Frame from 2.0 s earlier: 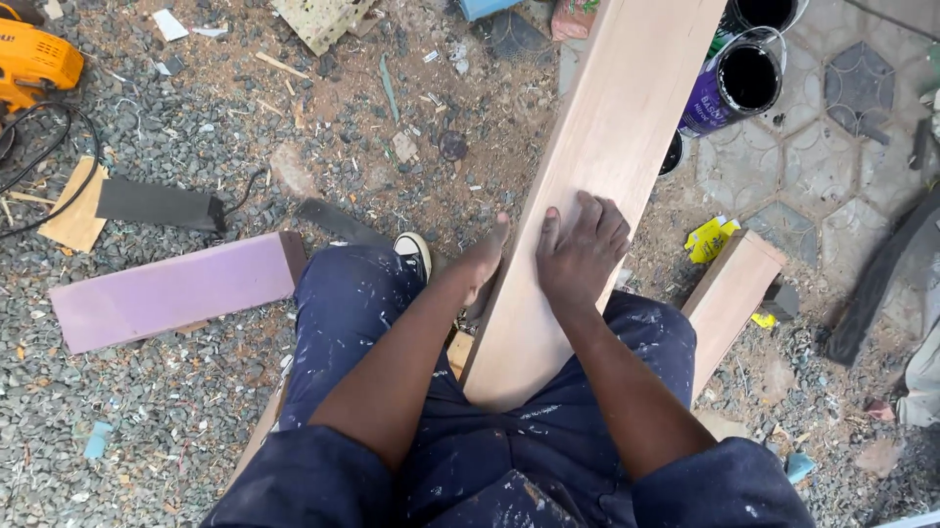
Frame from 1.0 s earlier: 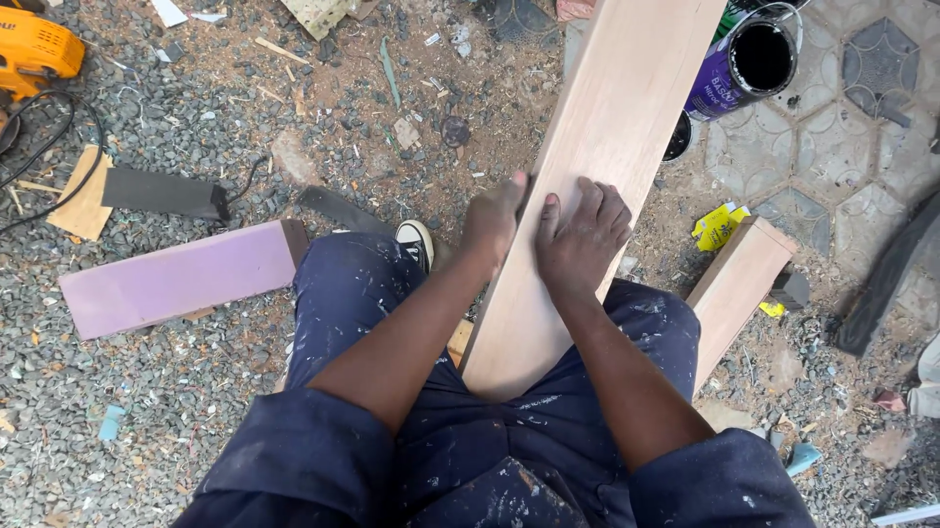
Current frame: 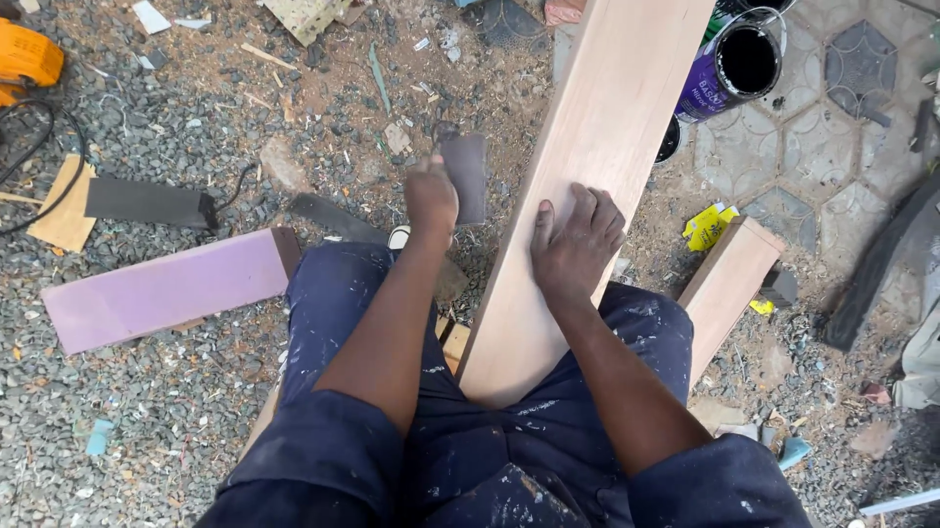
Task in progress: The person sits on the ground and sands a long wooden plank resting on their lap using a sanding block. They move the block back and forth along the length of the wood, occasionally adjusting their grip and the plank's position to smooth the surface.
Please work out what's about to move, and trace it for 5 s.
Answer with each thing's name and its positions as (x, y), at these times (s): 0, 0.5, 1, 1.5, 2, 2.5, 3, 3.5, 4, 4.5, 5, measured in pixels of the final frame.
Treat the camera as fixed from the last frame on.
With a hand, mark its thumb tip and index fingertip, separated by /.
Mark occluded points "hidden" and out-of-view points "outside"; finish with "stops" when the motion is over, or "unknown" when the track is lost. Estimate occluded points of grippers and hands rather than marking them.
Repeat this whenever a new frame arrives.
dark grey sandpaper piece: (466, 177) (515, 234) (520, 221) (517, 236) (507, 250) (515, 240) (523, 227) (519, 228) (520, 219) (521, 211) (530, 218)
long pale wooden plank: (599, 151) (598, 150) (600, 149) (590, 155) (587, 164) stops
left hand: (441, 158)/(441, 165) (502, 210)/(512, 238) (515, 189)/(511, 227) (510, 209)/(501, 232) (517, 216)/(514, 253) (530, 208)/(524, 231) (522, 202)/(515, 231) (530, 193)/(528, 207) (528, 183)/(517, 184) (533, 179)/(508, 182) (549, 192)/(518, 189)

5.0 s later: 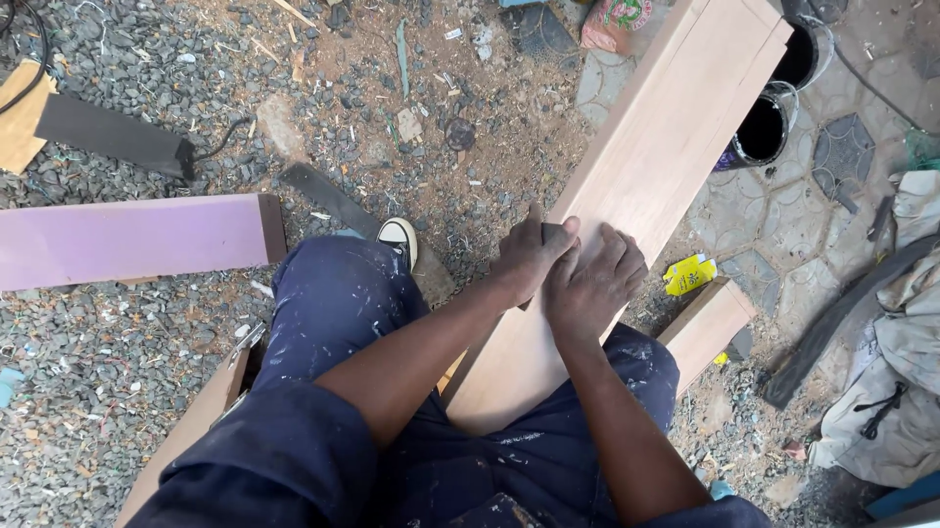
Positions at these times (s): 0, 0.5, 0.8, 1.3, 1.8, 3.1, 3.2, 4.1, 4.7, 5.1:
dark grey sandpaper piece: (546, 239) (548, 236) (542, 232) (544, 221) (542, 282) (528, 242) (533, 244) (532, 253) (532, 252) (536, 260)
left hand: (576, 218)/(535, 205) (588, 239)/(537, 205) (576, 213)/(537, 206) (577, 214)/(530, 195) (566, 285)/(526, 253) (537, 249)/(514, 252) (545, 250)/(520, 255) (543, 253)/(516, 270) (547, 256)/(521, 277) (539, 267)/(520, 281)

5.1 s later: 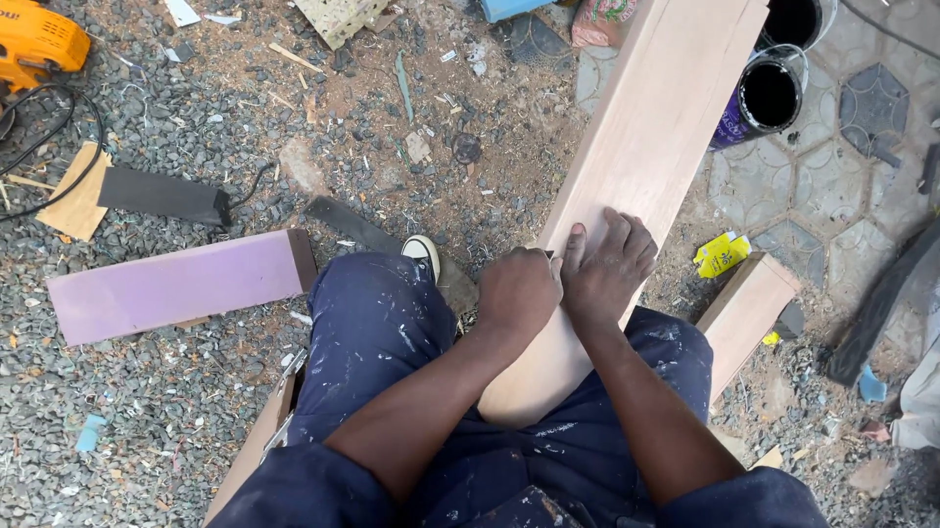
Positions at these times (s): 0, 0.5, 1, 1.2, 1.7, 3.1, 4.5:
dark grey sandpaper piece: (548, 257) (545, 250) (546, 255) (546, 247) (540, 252) (559, 234) (559, 240)
left hand: (551, 264)/(535, 279) (557, 258)/(536, 275) (557, 264)/(538, 277) (561, 249)/(535, 268) (555, 253)/(521, 267) (582, 237)/(559, 232) (571, 250)/(562, 250)

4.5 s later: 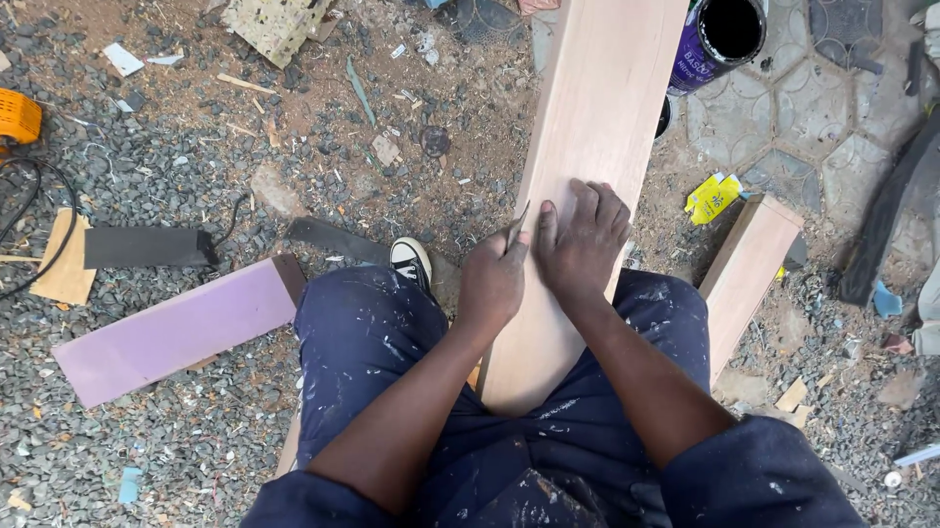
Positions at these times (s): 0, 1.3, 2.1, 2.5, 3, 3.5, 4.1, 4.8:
dark grey sandpaper piece: (517, 227) (563, 187) (533, 265) (520, 281) (553, 172) (561, 158) stops
long pale wooden plank: (587, 158) (578, 172) (578, 172) (578, 172) (578, 172) (570, 162) stops
left hand: (528, 235)/(524, 236) (533, 179)/(519, 170) (475, 162)/(487, 170) (470, 158)/(482, 158) (493, 168)/(495, 173) (526, 213)/(528, 203) (515, 210)/(522, 208) (516, 208)/(516, 211)
right hand: (546, 204)/(572, 187) (569, 197)/(571, 180) (540, 273)/(526, 295) (531, 291)/(519, 311) (592, 180)/(548, 180) (567, 195)/(564, 150) (567, 199)/(565, 152) (563, 203)/(560, 154)

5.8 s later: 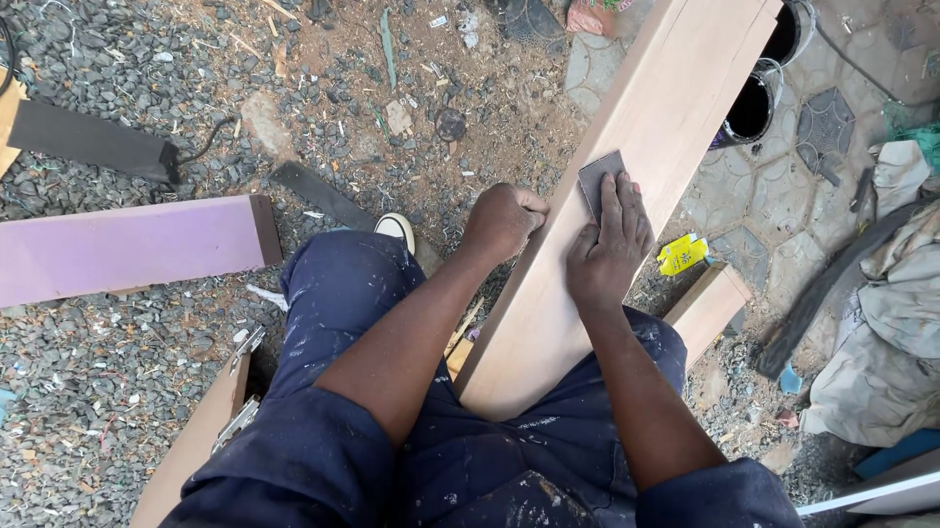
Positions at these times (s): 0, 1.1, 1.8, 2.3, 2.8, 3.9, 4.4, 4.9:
left hand: (536, 223)/(546, 218) (538, 221)/(541, 219) (542, 221)/(543, 223) (530, 220)/(544, 222) (536, 228)/(544, 223) (534, 215)/(529, 219) (534, 239)/(542, 243) (568, 207)/(554, 182)

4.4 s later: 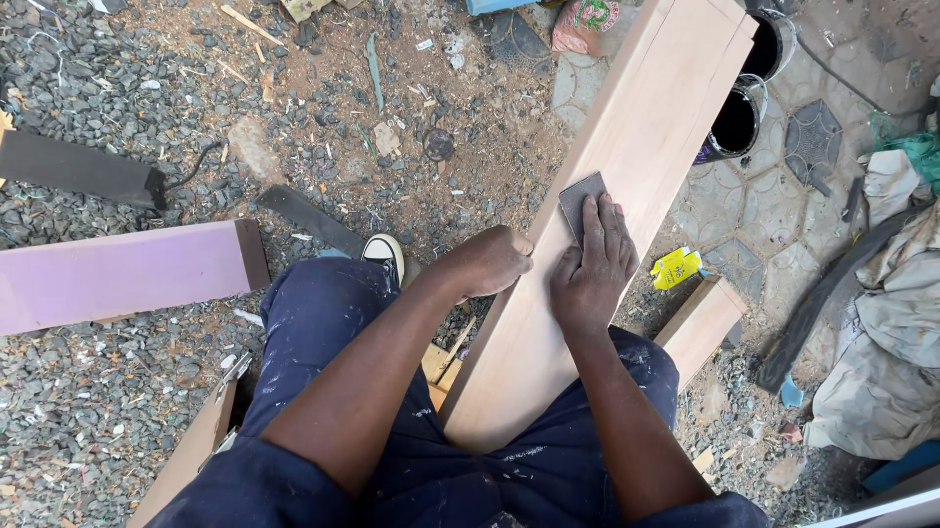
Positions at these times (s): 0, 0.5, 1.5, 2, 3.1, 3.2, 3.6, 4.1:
dark grey sandpaper piece: (582, 202) (581, 216) (525, 241) (529, 236) (505, 261) (506, 265) (506, 271) (511, 263)
left hand: (522, 264)/(531, 267) (554, 234)/(541, 208) (519, 258)/(519, 256) (537, 240)/(528, 255) (512, 243)/(506, 248) (515, 245)/(513, 241) (511, 242)/(509, 239) (509, 249)/(514, 235)
right hand: (577, 246)/(590, 199) (576, 251)/(590, 210) (561, 230)/(577, 205) stops

